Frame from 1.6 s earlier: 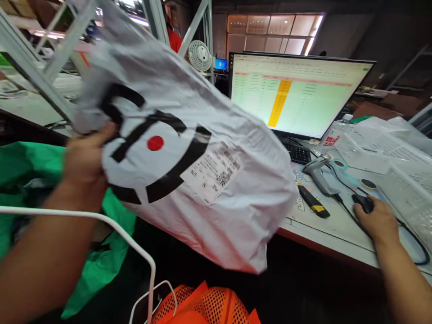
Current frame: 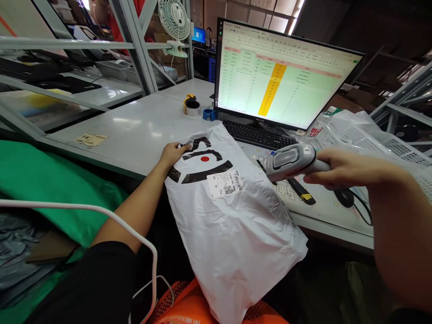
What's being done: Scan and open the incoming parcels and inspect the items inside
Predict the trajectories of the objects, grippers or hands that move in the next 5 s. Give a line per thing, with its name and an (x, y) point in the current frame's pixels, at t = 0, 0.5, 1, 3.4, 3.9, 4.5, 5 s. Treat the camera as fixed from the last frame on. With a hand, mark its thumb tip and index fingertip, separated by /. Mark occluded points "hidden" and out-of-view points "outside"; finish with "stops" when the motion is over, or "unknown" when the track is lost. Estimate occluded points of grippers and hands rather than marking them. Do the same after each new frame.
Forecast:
grey barcode scanner: (300, 153) (291, 155) (299, 164) (305, 170) stops
large white printed courier bag: (231, 216) (230, 208) (227, 207) hidden (132, 175) (224, 185) (223, 190)
black and yellow utility knife: (300, 191) (300, 191) (300, 191) (300, 173) (243, 195) (252, 139) (233, 160)

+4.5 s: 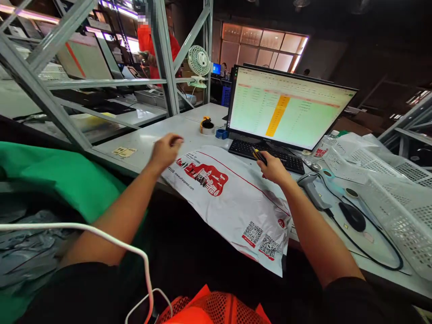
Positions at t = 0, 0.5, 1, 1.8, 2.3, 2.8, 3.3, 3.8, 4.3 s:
large white printed courier bag: (233, 198) (232, 202) (231, 197) (229, 195) (227, 195) (224, 192) (220, 191) (210, 188) (209, 202)
black and yellow utility knife: (260, 157) (243, 175) (313, 208) (319, 221) stops
left hand: (180, 141)/(182, 140) (205, 163)/(207, 159) (203, 171)/(202, 163) (235, 173)/(236, 167) (237, 170)/(237, 166) (234, 163)/(234, 162) (227, 153)/(226, 152) (210, 137)/(206, 134) (236, 165)/(229, 157)
right hand: (257, 162)/(256, 155) (248, 182)/(240, 179) (307, 209)/(307, 197) (220, 204)/(227, 187) (233, 187)/(237, 174) (231, 175)/(233, 172) (224, 182)/(227, 176) (215, 228)/(218, 230) (246, 224)/(248, 220)

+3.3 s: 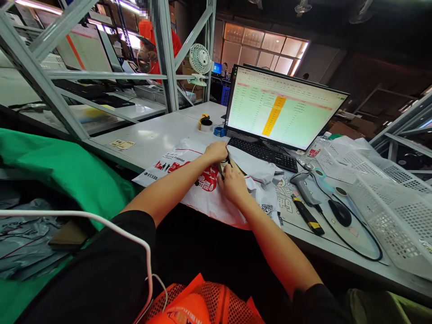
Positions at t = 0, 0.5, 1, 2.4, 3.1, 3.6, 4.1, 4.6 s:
large white printed courier bag: (216, 184) (206, 181) (205, 193) (196, 211) (222, 201) (288, 253) outside outside
pair of cream 'beauty' pouches: hidden (224, 180) (224, 180) hidden hidden hidden (268, 191) (252, 199)
left hand: (224, 149)/(224, 148) (208, 133)/(204, 130) (232, 160)/(225, 153) unknown
right hand: (220, 175)/(223, 170) (210, 218)/(212, 220) (239, 215)/(241, 211) (245, 213)/(259, 191) (256, 225)/(253, 217) unknown

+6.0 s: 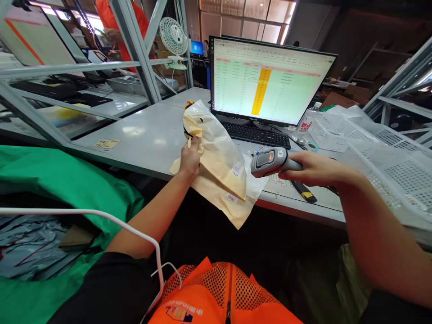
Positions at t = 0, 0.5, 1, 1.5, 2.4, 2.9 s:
grey barcode scanner: (273, 162) (263, 183) (265, 173) (294, 153) (297, 161) (297, 161)
pair of cream 'beauty' pouches: (217, 167) (215, 167) (216, 172) (214, 176) (202, 163) (204, 163)
left hand: (196, 135)/(199, 135) (189, 130)/(192, 133) (191, 135)/(192, 136) (217, 201)/(222, 170) (217, 185)/(224, 168) (215, 185)/(223, 168)
right hand: (278, 177)/(280, 176) (276, 197)/(277, 196) (273, 186)/(273, 185) (291, 160)/(296, 158) (262, 148)/(269, 138) (268, 136)/(270, 136)

